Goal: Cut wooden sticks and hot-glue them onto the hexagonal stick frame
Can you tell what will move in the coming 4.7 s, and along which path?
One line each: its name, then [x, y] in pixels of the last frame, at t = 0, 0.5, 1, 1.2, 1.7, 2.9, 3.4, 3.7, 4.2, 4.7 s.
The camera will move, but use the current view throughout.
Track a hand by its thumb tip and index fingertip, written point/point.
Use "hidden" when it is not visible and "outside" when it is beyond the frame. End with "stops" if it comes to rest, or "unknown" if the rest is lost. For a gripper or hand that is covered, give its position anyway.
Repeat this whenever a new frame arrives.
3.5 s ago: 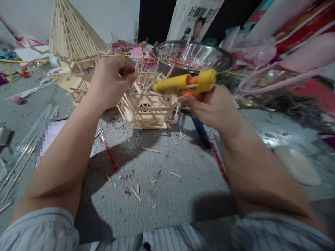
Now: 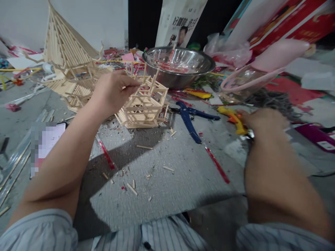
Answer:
short wooden stick: [146, 86] [147, 92] [143, 92] [139, 91] [141, 92] [142, 93] [144, 94] [144, 95] stops
left hand: [135, 88]/[140, 89] [141, 93]/[143, 94] [130, 86]/[130, 87] [126, 91]/[128, 90] [126, 97]/[133, 91] [139, 93]/[134, 95] [140, 94]/[134, 95] [139, 95]/[134, 96] [133, 92]/[133, 95] [134, 95]/[134, 96]

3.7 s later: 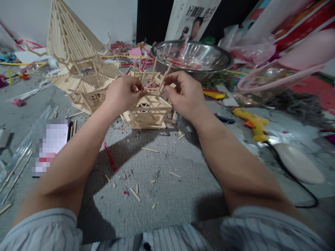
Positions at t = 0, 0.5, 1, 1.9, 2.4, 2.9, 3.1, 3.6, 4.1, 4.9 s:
left hand: [147, 93]/[141, 94] [140, 89]/[139, 93] [141, 93]/[141, 94] [140, 92]/[141, 94] [141, 92]/[140, 95] [130, 82]/[131, 86] [133, 87]/[135, 88] [145, 98]/[146, 97] [142, 100]/[147, 99] [134, 66]/[140, 63]
right hand: [165, 87]/[159, 81] [153, 93]/[151, 69] [147, 98]/[150, 68] [147, 95]/[152, 58] [210, 44]/[224, 38] [220, 42]/[213, 56] [181, 72]/[184, 63] [167, 90]/[164, 90] [165, 92]/[162, 92] [178, 74]/[182, 70]

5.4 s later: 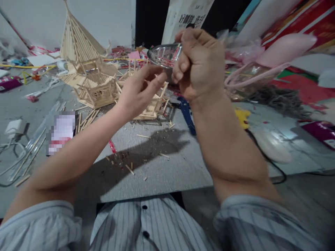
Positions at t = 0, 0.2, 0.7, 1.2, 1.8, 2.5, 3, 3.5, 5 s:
hexagonal stick frame: [146, 101] [146, 101] [142, 96] [140, 98] [148, 73] [144, 77] [143, 82] [147, 108] [143, 117]
left hand: [163, 75]/[165, 75] [166, 95]/[169, 86] [128, 113]/[124, 100] [130, 111]/[127, 99] [129, 114]/[128, 96] [122, 108]/[127, 97] [115, 100]/[124, 99] [121, 103]/[126, 105] [123, 99]/[125, 106]
right hand: [179, 28]/[178, 39] [172, 60]/[183, 42] [166, 91]/[168, 86] [157, 87]/[161, 90] [178, 77]/[181, 70] [174, 84]/[175, 77] [173, 92]/[173, 93] [174, 115]/[180, 123] [157, 100]/[156, 93]

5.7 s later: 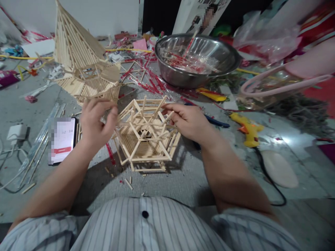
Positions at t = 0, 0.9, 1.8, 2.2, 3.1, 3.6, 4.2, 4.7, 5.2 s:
hexagonal stick frame: [147, 135] [147, 139] [146, 144] stops
right hand: [167, 114]/[157, 111] [169, 125]/[159, 125] [166, 120]/[161, 123] [164, 122]/[159, 126] [171, 133]/[169, 132] [170, 135]/[170, 140] [168, 131]/[167, 134] [168, 120]/[160, 119] [163, 120]/[156, 123]

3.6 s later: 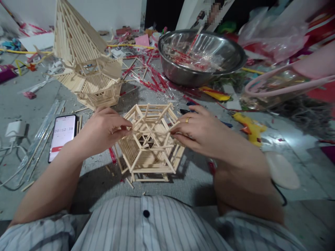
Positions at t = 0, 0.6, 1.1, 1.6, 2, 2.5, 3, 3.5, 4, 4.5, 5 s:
right hand: [173, 134]/[173, 139] [172, 130]/[169, 133] [171, 119]/[162, 118] [166, 118]/[158, 122] [167, 119]/[159, 123] [166, 119]/[159, 123] [166, 119]/[159, 122] [169, 120]/[161, 121] [167, 120]/[161, 121] [165, 117]/[159, 119] [164, 115]/[155, 118]

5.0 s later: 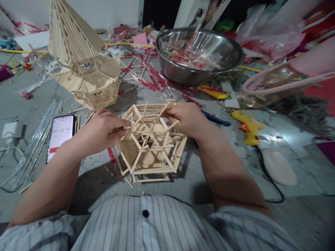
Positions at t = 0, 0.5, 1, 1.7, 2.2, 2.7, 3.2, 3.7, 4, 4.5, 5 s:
left hand: [129, 130]/[131, 130] [129, 131]/[131, 132] [130, 131]/[133, 130] [129, 131]/[130, 127] [124, 115]/[108, 128] [71, 86]/[81, 89] [75, 92]/[84, 98] [80, 104]/[88, 99] [80, 103]/[88, 97] [79, 99]/[87, 97] unknown
right hand: [163, 114]/[154, 117] [165, 115]/[159, 117] [166, 114]/[162, 117] [177, 112]/[182, 113] [173, 115]/[178, 122] [173, 113]/[174, 115] [169, 119]/[171, 122] [170, 122]/[171, 124] [174, 122]/[173, 125] [176, 121]/[171, 123] [176, 118]/[172, 119]

